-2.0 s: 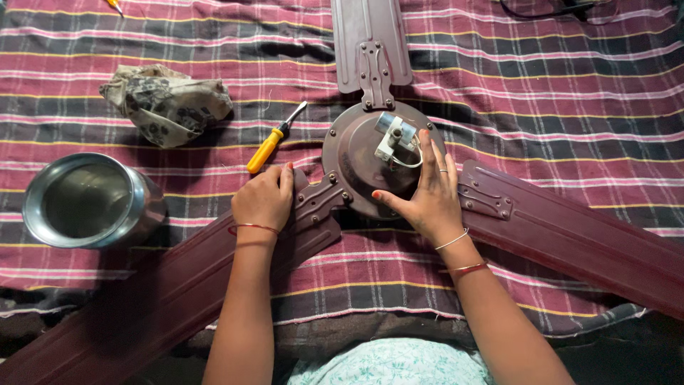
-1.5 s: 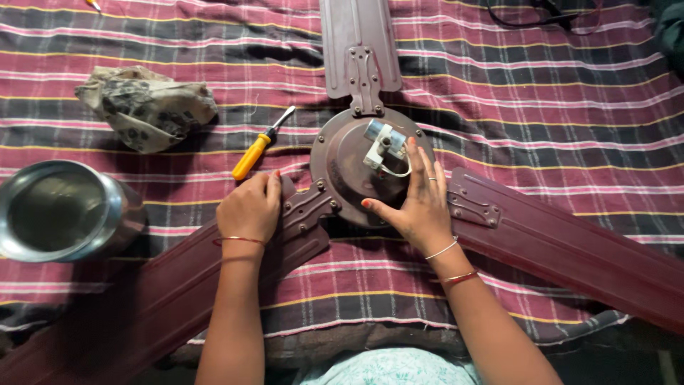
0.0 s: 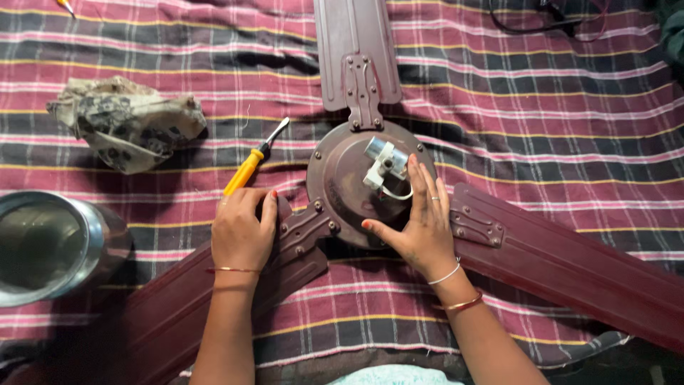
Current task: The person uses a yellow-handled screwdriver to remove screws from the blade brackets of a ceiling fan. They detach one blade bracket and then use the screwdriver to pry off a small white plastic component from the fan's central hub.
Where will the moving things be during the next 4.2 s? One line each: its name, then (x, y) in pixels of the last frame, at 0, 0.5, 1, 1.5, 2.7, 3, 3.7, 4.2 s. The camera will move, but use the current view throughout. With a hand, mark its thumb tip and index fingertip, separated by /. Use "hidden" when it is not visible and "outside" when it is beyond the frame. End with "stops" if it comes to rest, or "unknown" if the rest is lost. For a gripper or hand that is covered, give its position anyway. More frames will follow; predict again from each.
yellow-handled screwdriver: (255, 157) (257, 151) (249, 159) (276, 199) (286, 196) (292, 197) (279, 180) (277, 176)
left hand: (273, 193)/(268, 195) (259, 178)/(241, 159) (255, 165)/(240, 162) (285, 195)/(265, 183) (311, 177)/(287, 186) (318, 178)/(293, 186) (300, 171)/(280, 166) (295, 177)/(288, 165)

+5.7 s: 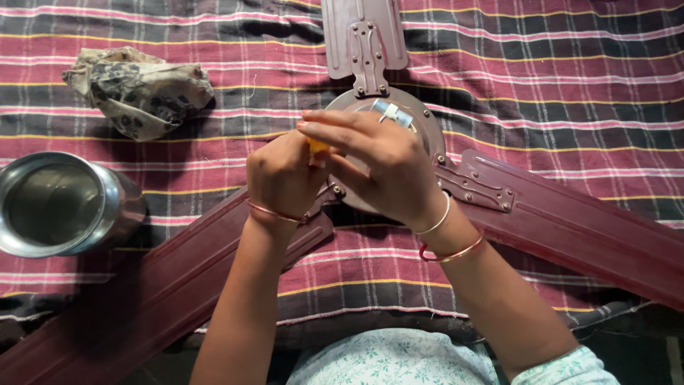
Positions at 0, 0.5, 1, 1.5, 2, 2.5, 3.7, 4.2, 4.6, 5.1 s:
yellow-handled screwdriver: (317, 144) (328, 137) (326, 149) (328, 154) (329, 152) (323, 153) (332, 157) stops
left hand: (333, 143)/(319, 143) (335, 164)/(336, 137) (343, 153)/(324, 142) (339, 168)/(327, 148) (335, 169)/(331, 139) (331, 170)/(329, 143) (332, 168)/(323, 151) (330, 171)/(326, 148) (333, 164)/(320, 154) (334, 165)/(326, 146)
right hand: (316, 161)/(301, 126) (324, 146)/(318, 116) (322, 144)/(311, 114) (328, 141)/(312, 118) (326, 141)/(308, 121) (329, 139)/(311, 129) (341, 140)/(314, 103) (336, 149)/(306, 104) (323, 142)/(305, 109) (325, 143)/(309, 101)

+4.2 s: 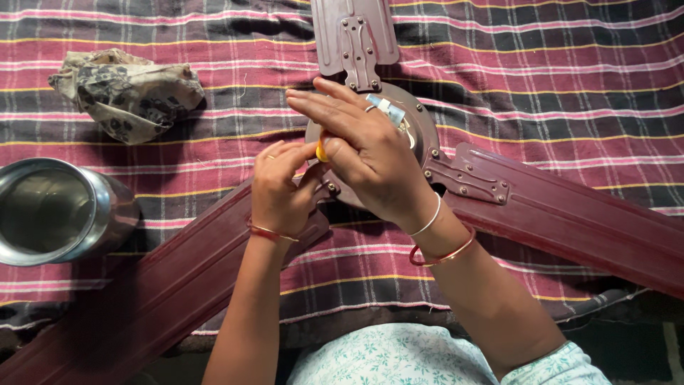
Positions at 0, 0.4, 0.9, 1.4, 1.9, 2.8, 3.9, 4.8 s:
yellow-handled screwdriver: (322, 152) (319, 154) (321, 154) hidden hidden (298, 129) (225, 130) (227, 127)
left hand: (325, 168)/(320, 145) (328, 161)/(315, 151) (329, 162)/(320, 143) (325, 162)/(314, 142) (326, 168)/(320, 139) (318, 152)/(300, 136) (243, 133)/(243, 134) (245, 131)/(248, 132)
right hand: (330, 146)/(298, 101) (317, 139)/(297, 106) (319, 140)/(301, 97) (300, 149)/(267, 113) (300, 143)/(270, 108) (298, 144)/(272, 108) (311, 170)/(326, 165) (314, 165)/(324, 160)

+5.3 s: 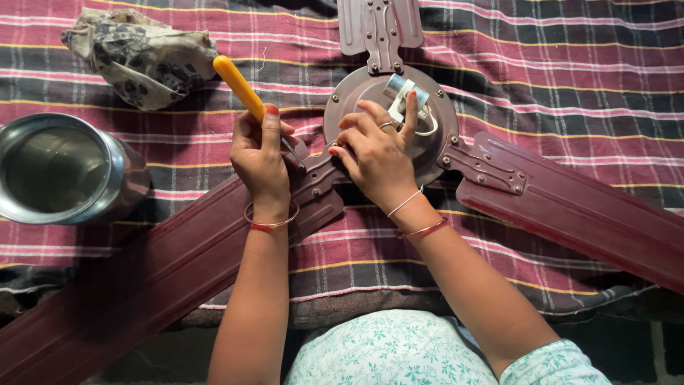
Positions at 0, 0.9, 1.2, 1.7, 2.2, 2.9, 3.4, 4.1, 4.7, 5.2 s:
yellow-handled screwdriver: (254, 105) (254, 104) (254, 104) (255, 105) (256, 104) (258, 105) (232, 109) (237, 107) (327, 134) (338, 139)
small metal screw: (333, 144) (333, 145) (334, 143) (333, 142) hidden hidden hidden (292, 122) stops
left hand: (270, 107)/(272, 110) (271, 108)/(272, 110) (271, 108)/(272, 110) (271, 109)/(272, 111) (271, 108)/(273, 110) (274, 109)/(276, 112) (248, 114)/(251, 116) (259, 117)/(257, 111) (348, 146)/(338, 131) (360, 151)/(346, 138)
right hand: (333, 148)/(343, 145) (335, 149)/(339, 143) (338, 147)/(332, 134) (332, 150)/(337, 138) (337, 148)/(337, 144) (340, 147)/(336, 144) (324, 144)/(323, 136) (362, 175)/(360, 141) (367, 185)/(378, 144) (367, 184)/(377, 144)

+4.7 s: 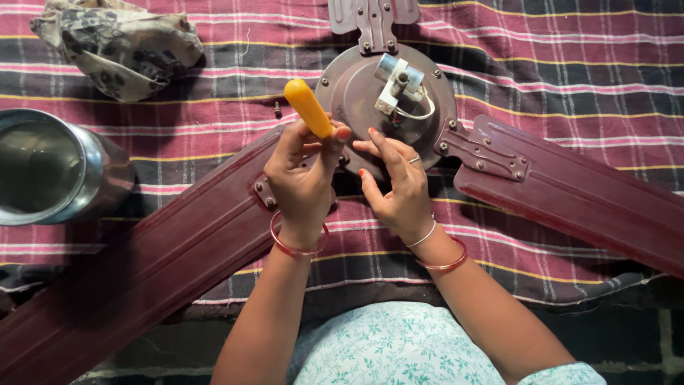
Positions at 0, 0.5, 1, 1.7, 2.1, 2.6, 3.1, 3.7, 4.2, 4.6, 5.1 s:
yellow-handled screwdriver: (316, 120) (329, 125) (332, 129) (342, 130) (349, 130) (342, 135) (348, 137) (355, 134) hidden hidden hidden
left hand: (340, 133)/(328, 116) (353, 137)/(338, 123) (359, 139)/(340, 128) (364, 131)/(345, 120) (351, 147)/(349, 122) (354, 139)/(332, 127) (364, 139)/(337, 126) (367, 144)/(348, 119) (359, 132)/(345, 112) (352, 145)/(349, 124) (356, 154)/(357, 127)
right hand: (363, 172)/(373, 129) (364, 172)/(373, 128) (364, 170)/(372, 127) (337, 121)/(323, 89) (338, 110)/(318, 82) (343, 120)/(314, 79) (345, 111)/(311, 85) (356, 108)/(311, 73) (326, 114)/(304, 70) (338, 123)/(306, 85) (329, 109)/(306, 95)

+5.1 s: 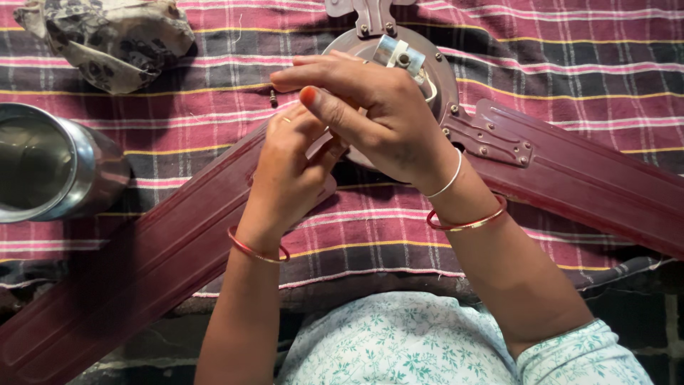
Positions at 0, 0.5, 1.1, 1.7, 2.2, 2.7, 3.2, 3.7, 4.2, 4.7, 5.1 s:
yellow-handled screwdriver: hidden (342, 122) (348, 102) (346, 109) (346, 109) (343, 112) (339, 112) (342, 108) (343, 118) (339, 114) (305, 104)
left hand: (347, 145)/(346, 117) (351, 143)/(343, 123) (344, 146)/(344, 109) (344, 141)/(332, 108) (345, 149)/(344, 116) (347, 143)/(344, 119) (348, 139)/(341, 113) (344, 151)/(340, 124) (356, 147)/(350, 125) (351, 140)/(329, 105) (344, 130)/(312, 110)
right hand: (307, 98)/(285, 85) (323, 79)/(295, 63) (311, 99)/(287, 78) (319, 117)/(291, 91) (322, 118)/(291, 90) (311, 121)/(286, 98) (306, 122)/(287, 100) (310, 117)/(285, 92) (310, 126)/(292, 104) (307, 123)/(294, 103) (308, 123)/(293, 76)

